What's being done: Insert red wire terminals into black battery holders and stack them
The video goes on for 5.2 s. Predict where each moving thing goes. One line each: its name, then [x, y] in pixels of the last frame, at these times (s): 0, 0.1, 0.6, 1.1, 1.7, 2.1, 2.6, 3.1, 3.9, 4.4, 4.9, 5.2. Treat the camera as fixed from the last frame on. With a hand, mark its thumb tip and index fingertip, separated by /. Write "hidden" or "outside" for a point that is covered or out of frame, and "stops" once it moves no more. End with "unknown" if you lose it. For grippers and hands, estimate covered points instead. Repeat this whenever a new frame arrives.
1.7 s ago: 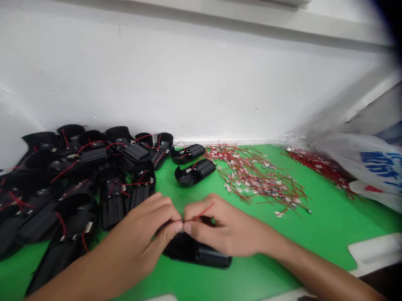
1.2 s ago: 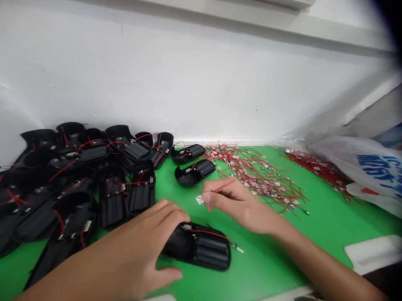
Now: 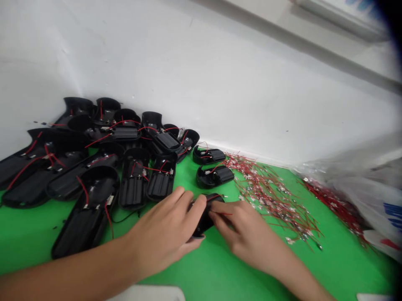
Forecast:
black battery holder: [204, 213] [205, 214] [207, 215] [208, 213] [204, 213] [205, 212] [207, 214] [206, 215] [119, 106] [121, 119] stops
red wire with terminal: [221, 213] [222, 215] hidden hidden [216, 215] [216, 217] [207, 221] [202, 229] [155, 169] [124, 128] stops
black battery holder: [215, 176] [215, 176] [215, 176] [215, 176] [215, 176] [215, 176] [215, 176] [215, 176] [215, 176] [215, 176] [211, 188] [211, 190]
red wire with terminal: hidden hidden hidden hidden hidden hidden hidden hidden hidden hidden [249, 173] [234, 179]
left hand: [195, 229]/[203, 201] [195, 229]/[204, 201] [199, 229]/[202, 211] [199, 224]/[201, 215] [192, 221]/[199, 210] [194, 224]/[200, 212] [198, 225]/[201, 215] [190, 224]/[201, 210] [150, 117]/[140, 93] [187, 176]/[195, 177] [171, 192]/[191, 196] [199, 202]/[208, 193]
right hand: [212, 215]/[213, 229] [212, 217]/[213, 229] [217, 219]/[215, 227] [219, 217]/[215, 225] [214, 215]/[207, 210] [215, 217]/[206, 213] [216, 233]/[205, 214] [244, 200]/[227, 193] [258, 181]/[253, 177] [249, 184]/[241, 181] [251, 174]/[249, 181] [233, 182]/[229, 188]

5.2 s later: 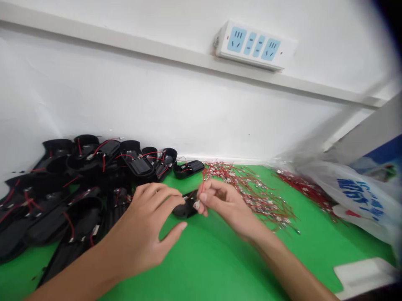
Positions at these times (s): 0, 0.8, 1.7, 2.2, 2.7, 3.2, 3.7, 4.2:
red wire with terminal: [202, 191] [196, 203] [204, 193] [204, 193] [203, 196] [204, 196] [204, 198] [204, 204]
left hand: [179, 218]/[186, 207] [174, 208]/[178, 216] [178, 220]/[180, 216] [179, 223]/[179, 221] [182, 224]/[181, 223] [181, 225]/[180, 224] [182, 227]/[182, 223] [184, 227]/[185, 226]
right hand: [200, 194]/[202, 199] [183, 211]/[184, 211] [201, 197]/[201, 206] [198, 200]/[199, 208] [198, 204]/[200, 213] [198, 203]/[203, 213] [199, 207]/[203, 216] [198, 208]/[205, 218]

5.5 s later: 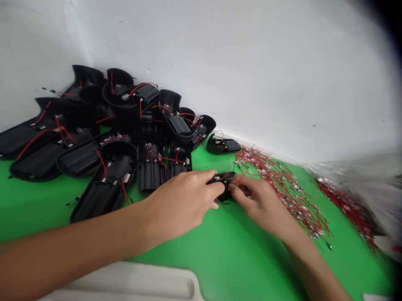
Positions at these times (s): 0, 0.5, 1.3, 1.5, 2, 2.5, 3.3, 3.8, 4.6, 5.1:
red wire with terminal: [238, 181] [239, 182] [241, 180] [240, 180] [238, 180] [240, 182] [230, 187] [229, 189] hidden hidden

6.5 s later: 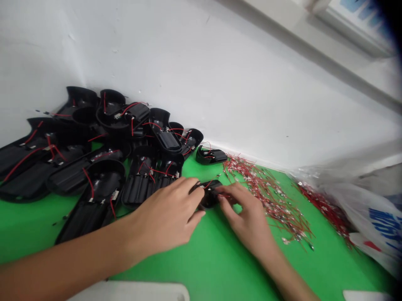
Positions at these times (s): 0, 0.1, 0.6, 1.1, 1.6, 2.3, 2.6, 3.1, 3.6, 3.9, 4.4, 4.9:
black battery holder: [209, 194] [208, 193] [209, 194] [214, 190] [218, 193] [219, 195] stops
red wire with terminal: [217, 194] [215, 195] [208, 202] [211, 196] [215, 199] [216, 201] [214, 201] [218, 203] stops
left hand: [201, 210]/[199, 206] [200, 209]/[198, 204] [201, 212]/[199, 208] [201, 208]/[202, 204] [200, 209]/[206, 211] [195, 210]/[206, 215] [200, 209]/[205, 214] [204, 212]/[209, 218] [203, 210]/[210, 216] [203, 211]/[207, 217] [202, 211]/[208, 216] [205, 212]/[210, 215]
right hand: [220, 197]/[214, 193] [217, 197]/[211, 192] [216, 206]/[207, 191] [241, 188]/[252, 176] [224, 194]/[228, 177] [226, 193]/[229, 179] [223, 190]/[227, 177] [223, 193]/[230, 180] [222, 194]/[228, 180] [227, 190]/[228, 180] stops

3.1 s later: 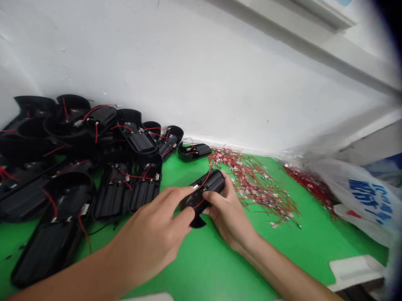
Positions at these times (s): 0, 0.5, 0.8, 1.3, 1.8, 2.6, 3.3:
left hand: [183, 216]/[190, 222] [182, 214]/[190, 219] [182, 215]/[187, 221] [182, 215]/[188, 219] [184, 215]/[190, 217] [181, 207]/[186, 215] [180, 212]/[186, 218]

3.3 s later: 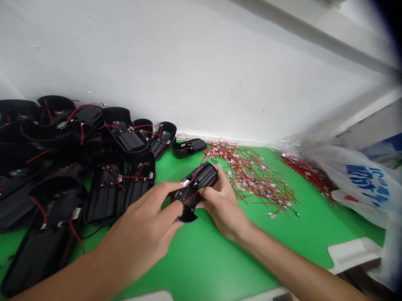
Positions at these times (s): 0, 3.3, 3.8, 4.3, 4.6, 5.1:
black battery holder: [195, 189] [46, 104] stops
black battery holder: hidden hidden hidden [219, 193] [194, 193] [174, 243]
black battery holder: hidden hidden hidden [225, 228] [220, 217] [201, 166]

